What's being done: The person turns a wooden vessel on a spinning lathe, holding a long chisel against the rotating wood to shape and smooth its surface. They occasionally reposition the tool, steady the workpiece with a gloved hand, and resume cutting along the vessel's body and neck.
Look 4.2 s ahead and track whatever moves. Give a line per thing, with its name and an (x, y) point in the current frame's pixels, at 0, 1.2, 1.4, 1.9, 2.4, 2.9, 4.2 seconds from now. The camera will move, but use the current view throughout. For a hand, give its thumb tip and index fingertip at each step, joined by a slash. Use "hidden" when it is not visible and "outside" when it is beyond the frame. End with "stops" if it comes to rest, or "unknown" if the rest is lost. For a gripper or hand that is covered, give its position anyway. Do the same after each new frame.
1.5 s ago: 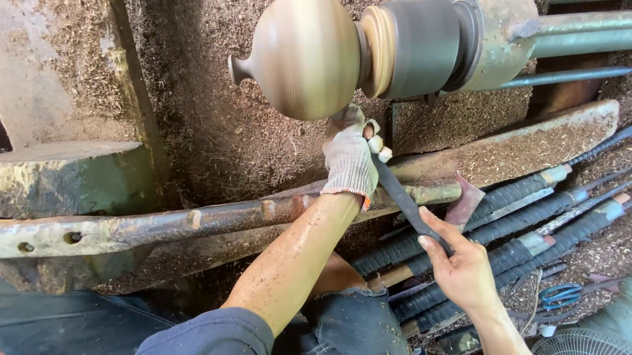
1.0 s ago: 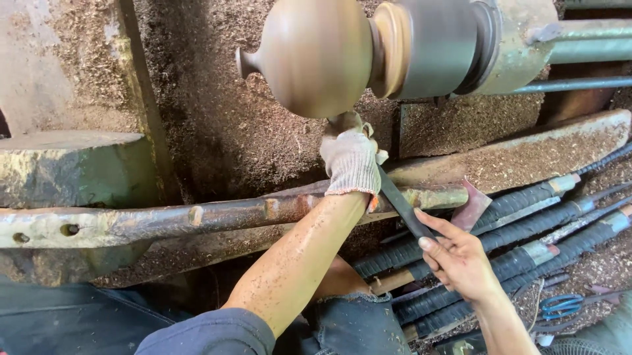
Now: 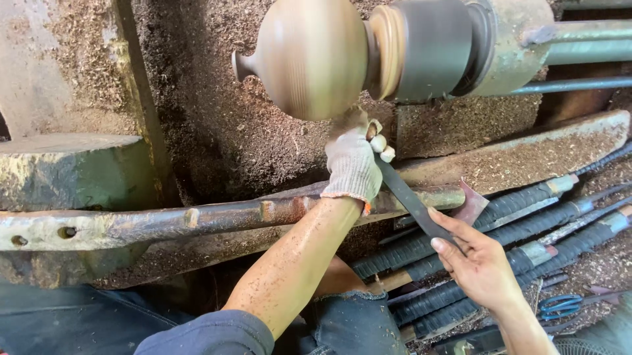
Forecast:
flat steel scraper chisel: (403, 192) (404, 192) (403, 192) (415, 194) (421, 181) (422, 172) (408, 186)
left hand: (362, 114)/(361, 122) (352, 117)/(359, 126) (346, 119)/(354, 121) (359, 113)/(366, 125) (367, 106)/(376, 117) (373, 97)/(383, 109) (368, 110)/(371, 116)
right hand: (434, 245)/(431, 215) (441, 235)/(432, 208) (436, 234)/(426, 207) (444, 239)/(442, 209) (456, 232)/(456, 202) (460, 233)/(459, 203) (437, 234)/(439, 206)

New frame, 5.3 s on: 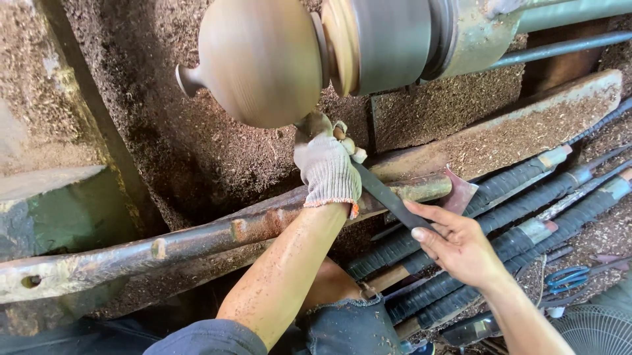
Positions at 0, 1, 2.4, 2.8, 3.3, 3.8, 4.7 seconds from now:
flat steel scraper chisel: (377, 189) (394, 172) (387, 179) (383, 187) (371, 214) (364, 210) (368, 197)
left hand: (323, 116)/(327, 118) (334, 97)/(341, 98) (341, 109)/(337, 103) (329, 108)/(332, 108) (325, 133)/(330, 145) (312, 125)/(317, 134) (329, 110)/(335, 122)
right hand: (414, 235)/(406, 207) (439, 229)/(433, 197) (422, 227)/(420, 199) (415, 232)/(415, 204) (405, 266)/(401, 234) (393, 254)/(387, 224) (402, 257)/(405, 226)

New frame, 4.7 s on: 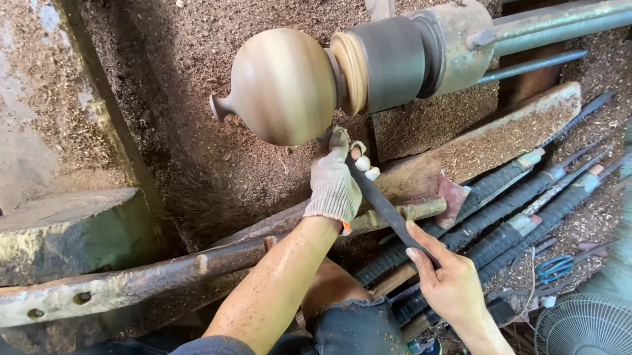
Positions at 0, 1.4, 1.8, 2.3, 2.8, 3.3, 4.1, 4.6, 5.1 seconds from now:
flat steel scraper chisel: (378, 201) (371, 210) (368, 201) (368, 197) (369, 200) (460, 253) (345, 295) (337, 246) (336, 240)
notched wooden tool rest bar: (229, 257) (229, 257) (229, 257) (229, 257) (229, 257) (240, 287) (194, 251) stops
left hand: (341, 129)/(347, 139) (338, 185)/(327, 174) (322, 137)/(330, 139) (327, 129)/(334, 136) (338, 139)/(347, 151) (274, 297)/(288, 252) (314, 237)/(312, 208) (345, 166)/(349, 169) (336, 159)/(338, 166)
right hand: (410, 253)/(412, 225) (408, 269)/(406, 240) (402, 249)/(397, 222) (397, 246)/(398, 223) (394, 252)/(398, 231) (460, 339)/(472, 310) outside/(349, 338) (328, 306)/(346, 284) (334, 300)/(348, 274)

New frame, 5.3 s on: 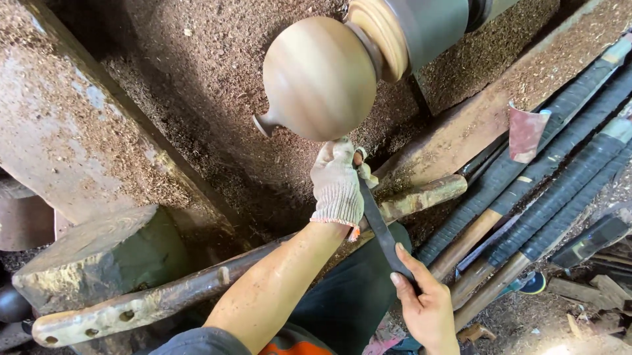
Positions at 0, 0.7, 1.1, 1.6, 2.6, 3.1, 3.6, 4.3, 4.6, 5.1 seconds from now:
flat steel scraper chisel: (374, 217) (373, 217) (379, 208) (389, 204) (369, 222) (368, 237) (354, 244) (333, 229) (331, 250) (359, 269)
left hand: (348, 141)/(352, 146) (344, 142)/(350, 143) (350, 139)/(354, 141) (360, 135)/(366, 136) (344, 146)/(350, 144) (339, 165)/(336, 159) (359, 96)/(303, 9) (483, 160)/(471, 158) (490, 180)/(475, 172) (494, 169)/(470, 173)
right hand: (394, 277)/(400, 248) (399, 276)/(399, 246) (406, 274)/(411, 244) (417, 270)/(424, 243) (387, 284)/(392, 253) (402, 306)/(402, 271) (351, 321)/(367, 291) (330, 316)/(341, 299) (329, 323)/(340, 309) (352, 335)/(367, 296)

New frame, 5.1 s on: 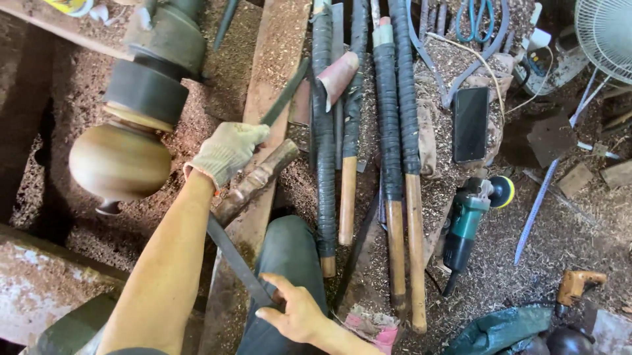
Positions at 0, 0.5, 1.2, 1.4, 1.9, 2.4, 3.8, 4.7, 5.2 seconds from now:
flat steel scraper chisel: (237, 262) (247, 282) (286, 240) (349, 214) (153, 352) outside (37, 342) (47, 342) (56, 335)
pointed steel sharpening blade: (267, 120) (218, 158) outside outside outside outside outside outside outside
left hand: (267, 133)/(265, 146) (215, 169)/(219, 171) outside outside outside outside outside outside outside
right hand: (260, 315)/(264, 279) (253, 349)/(250, 327) (306, 241)/(293, 244) (354, 222)/(342, 231) (125, 323)/(157, 353) (57, 348)/outside (39, 340)/(77, 353) (49, 334)/(84, 347) (55, 323)/(84, 342)

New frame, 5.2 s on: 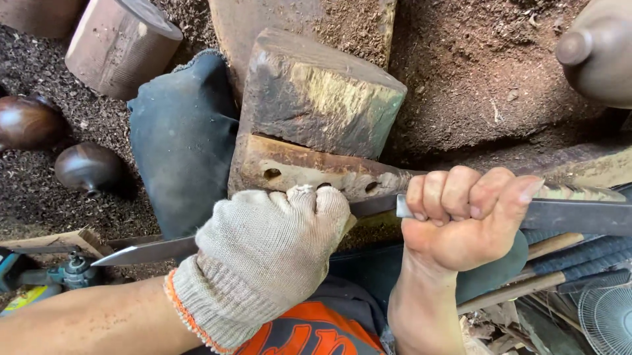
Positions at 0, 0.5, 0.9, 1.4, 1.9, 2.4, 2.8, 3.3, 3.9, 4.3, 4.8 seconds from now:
flat steel scraper chisel: (553, 215) (554, 209) (595, 249) (427, 256) (493, 294) outside (577, 228) (568, 225) (581, 184) outside outside
pointed steel sharpening blade: (252, 232) (261, 227) (258, 256) (247, 273) (253, 271) (256, 261) (256, 243) (248, 240) (260, 244) (313, 248) outside
left hand: (332, 221)/(318, 217) (334, 222)/(321, 215) (339, 243)/(322, 238) (345, 273)/(324, 242) (347, 273)/(370, 228) (353, 268)/(376, 220) (333, 247)/(371, 203) (338, 240)/(358, 200) (370, 232)/(332, 221) (395, 262)/(403, 225) outside
right hand: (545, 187)/(475, 211) (535, 182)/(475, 201) (527, 201)/(498, 225) (446, 301)/(475, 307) (498, 284)/(475, 254) outside/(620, 350) (544, 198)/(490, 232) (532, 194)/(482, 227) (505, 150)/(483, 189) outside/(594, 321) outside

